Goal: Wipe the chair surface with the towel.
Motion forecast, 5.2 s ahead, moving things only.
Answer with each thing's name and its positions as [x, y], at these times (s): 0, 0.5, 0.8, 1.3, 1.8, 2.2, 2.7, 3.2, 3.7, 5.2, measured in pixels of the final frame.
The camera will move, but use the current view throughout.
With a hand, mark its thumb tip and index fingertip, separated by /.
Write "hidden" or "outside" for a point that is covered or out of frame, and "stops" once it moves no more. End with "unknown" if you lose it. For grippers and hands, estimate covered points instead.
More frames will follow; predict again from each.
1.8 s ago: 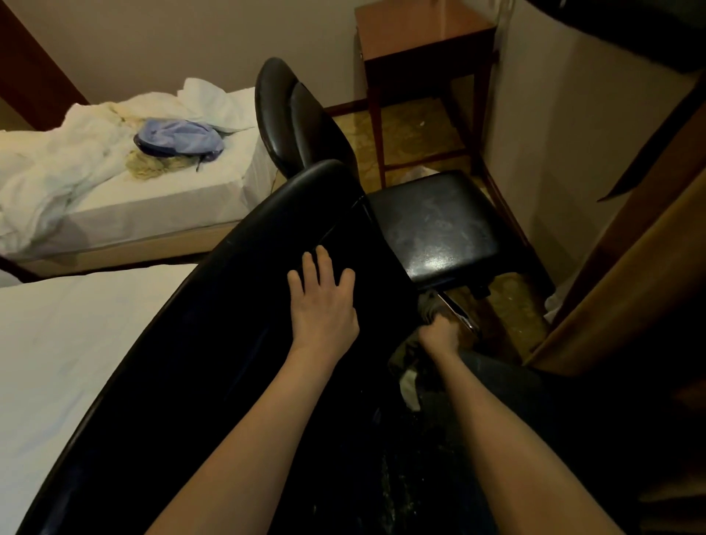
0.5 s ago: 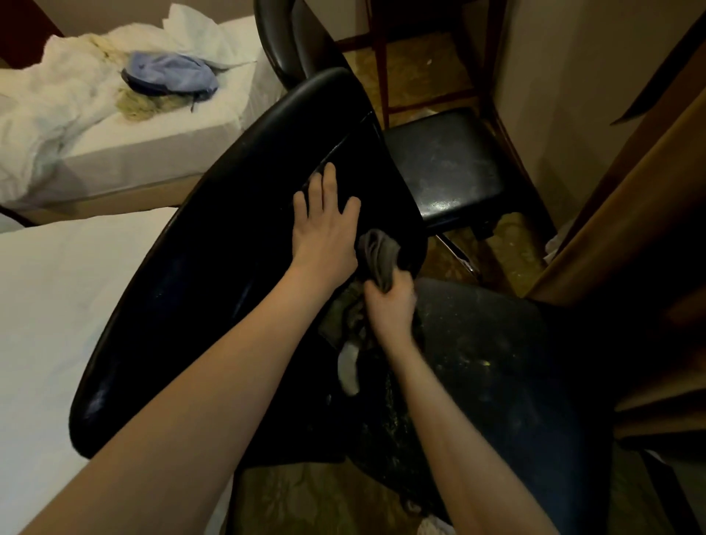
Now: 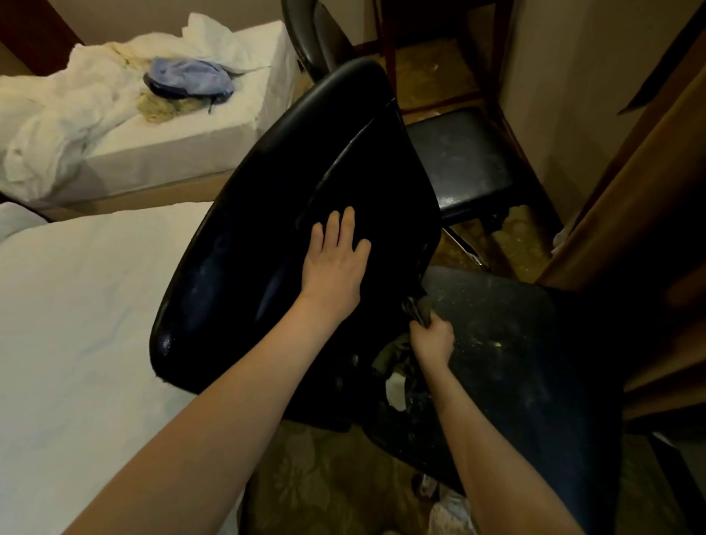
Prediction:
gray towel with white tag: [404, 344] [365, 354] [381, 361] [386, 454] [320, 399] [394, 393] [394, 350] [406, 296] [423, 267] [398, 335]
black leather swivel chair: [381, 320] [382, 347] [376, 359] [381, 378] [376, 376] [374, 365] [385, 316] [401, 339] [396, 346] [417, 385]
left hand: [353, 278]/[361, 237] [321, 317]/[322, 270] [300, 333]/[302, 281] [282, 361]/[292, 322] [272, 358]/[289, 314] [321, 368]/[330, 324] [367, 352]/[365, 299] [404, 313]/[409, 275] [406, 289]/[409, 255] [375, 411]/[373, 410]
right hand: [413, 324]/[412, 316] [369, 348]/[380, 333] [388, 333]/[394, 311] [387, 437]/[392, 400] [320, 402]/[331, 367] [404, 383]/[411, 355] [396, 345]/[404, 327] [400, 306]/[401, 294] [427, 265]/[427, 244] [403, 320]/[402, 313]

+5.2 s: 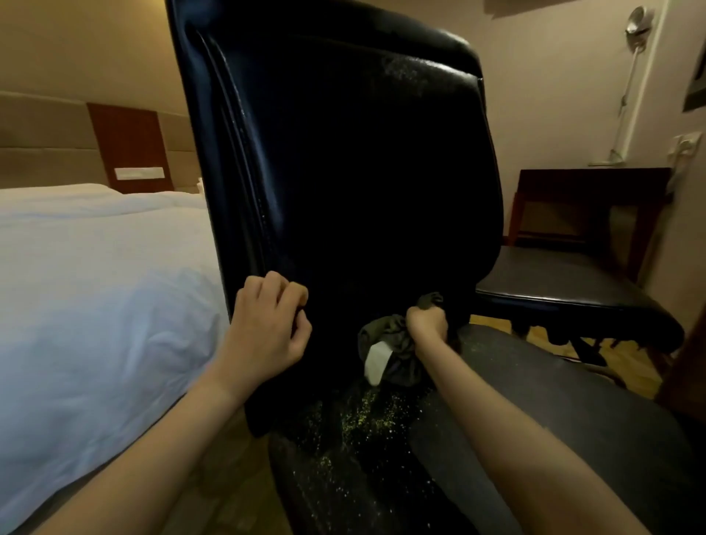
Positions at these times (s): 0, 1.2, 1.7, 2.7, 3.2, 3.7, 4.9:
gray towel with white tag: [395, 342] [343, 300] [299, 220] [396, 320] [491, 360] [411, 350] [307, 407]
black leather swivel chair: [375, 320] [384, 331] [382, 325] [395, 338] [401, 333] [389, 337] [355, 350]
left hand: [300, 308]/[298, 298] [258, 310]/[256, 302] [254, 314]/[257, 306] [325, 371]/[337, 362] [319, 372]/[334, 368] [251, 376]/[263, 376] [256, 364]/[242, 349]
right hand: [410, 313]/[414, 318] [349, 281]/[355, 262] [298, 250]/[293, 205] [417, 346]/[383, 319] [506, 319]/[501, 315] [404, 313]/[415, 316] [314, 404]/[286, 394]

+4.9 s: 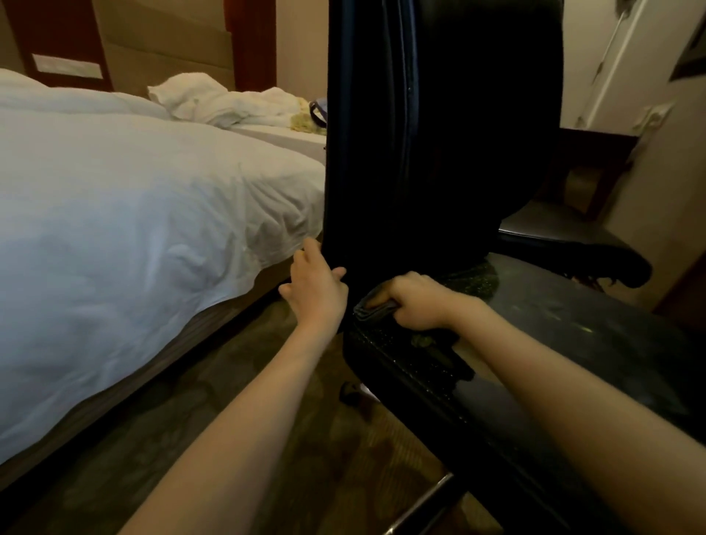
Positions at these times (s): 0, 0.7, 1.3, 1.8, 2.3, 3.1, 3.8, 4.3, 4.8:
gray towel with white tag: [386, 309] [385, 298] [373, 299] [403, 310] [398, 310] [414, 362] [414, 353] [455, 316] [390, 335]
black leather swivel chair: [447, 254] [454, 263] [449, 268] [446, 272] [447, 274] [446, 280] [444, 280] [448, 275] [449, 276]
left hand: [337, 266]/[321, 251] [333, 269]/[313, 244] [333, 269]/[308, 235] [332, 271]/[312, 240] [333, 270]/[316, 240] [332, 273]/[319, 244] [331, 275]/[314, 240] [330, 274]/[313, 243] [332, 277]/[303, 246]
right hand: [397, 305]/[360, 298] [388, 307]/[359, 291] [376, 313]/[349, 296] [409, 321]/[379, 303] [409, 322]/[374, 303] [439, 376]/[390, 367] [440, 364]/[392, 356] [408, 305]/[397, 288] [399, 323]/[359, 320]

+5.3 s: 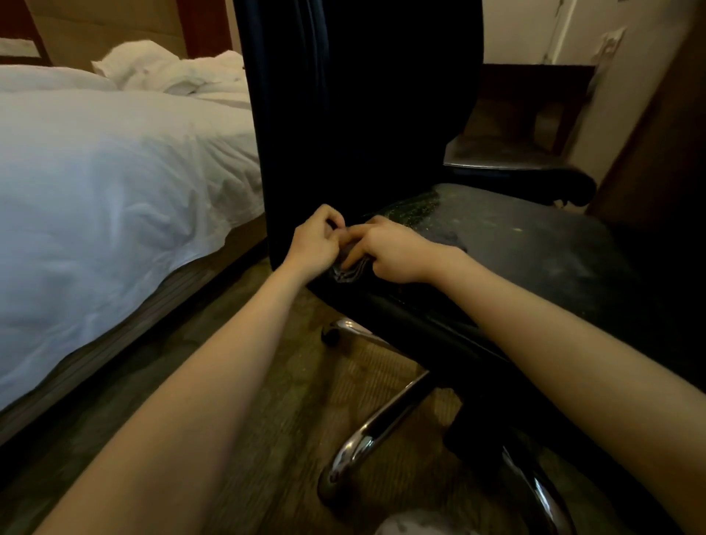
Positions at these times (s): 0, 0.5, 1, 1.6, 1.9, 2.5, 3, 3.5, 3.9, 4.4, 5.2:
gray towel with white tag: [359, 267] [369, 269] [379, 277] [366, 274] [384, 282] [437, 306] [453, 260] [457, 322] [472, 326] [561, 301] [401, 264]
black leather swivel chair: [386, 199] [391, 197] [388, 201] [387, 202] [385, 205] [394, 208] [393, 209] [391, 212] [394, 213] [404, 217] [396, 206]
left hand: [338, 228]/[340, 226] [340, 250]/[343, 248] [342, 249]/[346, 246] [316, 250]/[330, 246] [329, 259]/[336, 254] [331, 255]/[343, 259] [323, 254]/[338, 256] [333, 263]/[344, 259] [375, 267]/[375, 263] [420, 272]/[432, 268] [342, 259]/[344, 251]
right hand: [374, 255]/[336, 261] [388, 262]/[350, 272] [407, 280]/[369, 290] [367, 294]/[332, 289] [387, 303]/[351, 297] [417, 347]/[397, 343] [470, 269]/[423, 260] [491, 369]/[452, 361] [462, 395]/[450, 384] [573, 307]/[519, 291] [415, 263]/[374, 252]

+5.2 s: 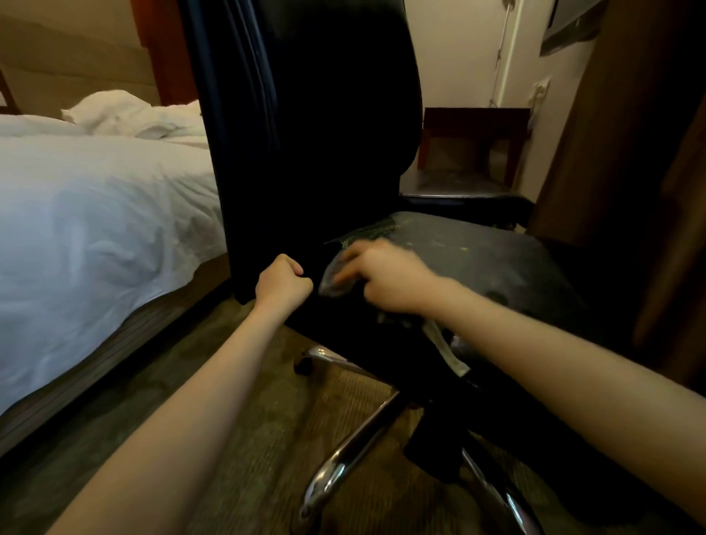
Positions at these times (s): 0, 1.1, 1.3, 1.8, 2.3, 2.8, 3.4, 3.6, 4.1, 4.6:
gray towel with white tag: [353, 281] [327, 265] [353, 253] [339, 274] [319, 278] [346, 251] [378, 271] [399, 267] [430, 289] [446, 317]
black leather swivel chair: [347, 229] [337, 225] [338, 225] [337, 229] [336, 226] [333, 225] [339, 233] [340, 232] [344, 235] [355, 234]
left hand: [300, 281]/[302, 273] [288, 273]/[285, 268] [293, 272]/[287, 267] [293, 273]/[291, 274] [284, 273]/[284, 270] [286, 272]/[285, 269] [283, 276]/[286, 278] [280, 279]/[286, 280] [396, 279]/[391, 271] [381, 283]/[390, 282]
right hand: [365, 279]/[328, 272] [334, 253]/[307, 248] [353, 247]/[342, 243] [355, 275]/[320, 275] [311, 258]/[285, 255] [345, 246]/[320, 242] [390, 273]/[351, 263] [404, 270]/[386, 262] [447, 294]/[400, 286] [470, 319]/[413, 308]

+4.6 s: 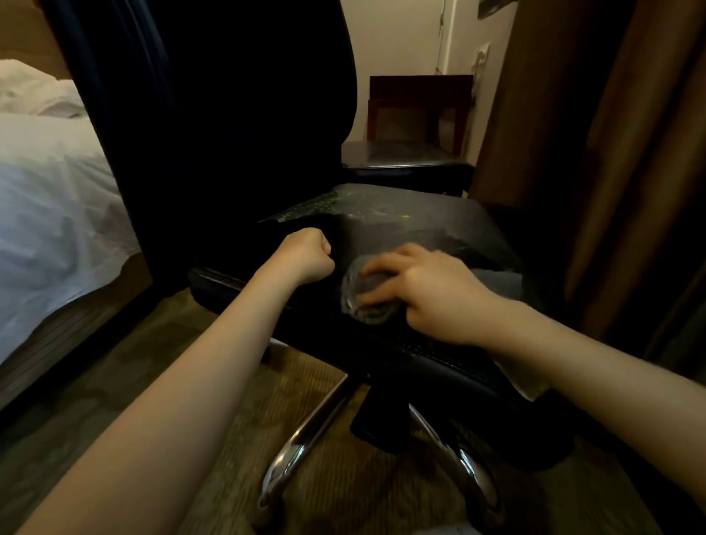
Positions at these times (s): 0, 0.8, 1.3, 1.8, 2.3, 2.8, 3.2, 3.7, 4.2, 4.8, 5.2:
gray towel with white tag: [381, 289] [522, 242] [544, 267] [533, 301] [570, 262] [568, 257] [505, 259] [527, 232] [600, 272] [672, 322] [531, 241]
black leather swivel chair: [281, 207] [298, 211] [310, 206] [313, 212] [307, 208] [316, 200] [326, 200] [332, 197] [336, 203] [366, 194] [404, 200]
left hand: [317, 260]/[324, 258] [415, 265]/[413, 260] [428, 284]/[425, 281] [465, 298]/[461, 286] [462, 300]/[446, 283] [412, 313]/[406, 301] [360, 309]/[361, 291] [456, 304]/[412, 284] [459, 299]/[426, 267] [405, 294]/[386, 278] [370, 278]/[354, 274]
right hand: [405, 288]/[346, 283] [533, 242]/[505, 226] [569, 295]/[521, 264] [574, 334]/[514, 301] [600, 284]/[562, 252] [596, 278]/[560, 251] [529, 264]/[480, 244] [554, 242]/[509, 221] [609, 262]/[585, 246] [634, 302]/[611, 309] [567, 247]/[517, 226]

